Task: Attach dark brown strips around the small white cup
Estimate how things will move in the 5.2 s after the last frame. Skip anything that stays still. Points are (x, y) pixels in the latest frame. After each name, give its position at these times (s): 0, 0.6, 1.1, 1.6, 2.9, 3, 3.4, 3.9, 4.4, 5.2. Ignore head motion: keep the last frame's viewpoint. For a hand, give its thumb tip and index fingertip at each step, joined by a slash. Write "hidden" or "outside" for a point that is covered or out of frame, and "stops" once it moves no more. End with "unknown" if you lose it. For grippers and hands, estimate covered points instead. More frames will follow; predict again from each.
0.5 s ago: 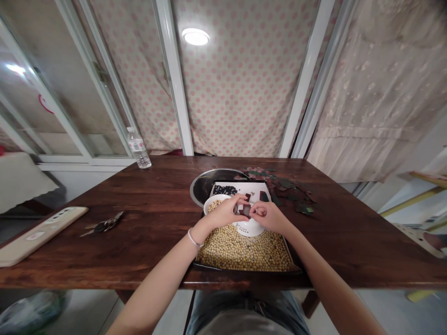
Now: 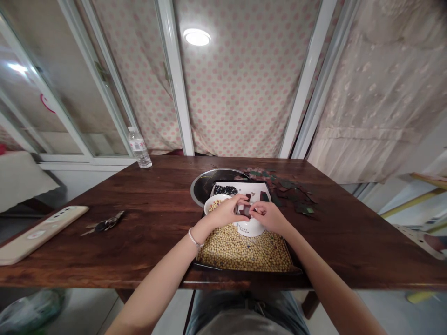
right hand: (252, 214)/(252, 216) (252, 217)/(252, 220) (254, 217)/(253, 220) (253, 217)/(252, 220) (254, 221)/(253, 222) (254, 219)/(253, 221) (237, 208)/(235, 209) (261, 234)/(259, 234) (263, 238)/(258, 239) (262, 240)/(258, 242)

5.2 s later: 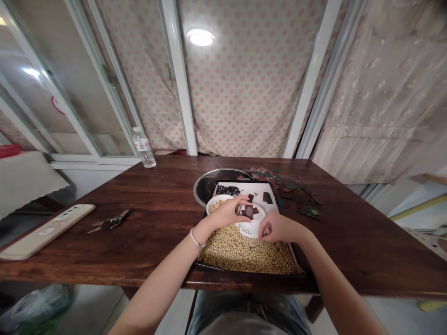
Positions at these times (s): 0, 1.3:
right hand: (264, 241)/(261, 243) (254, 216)/(251, 217)

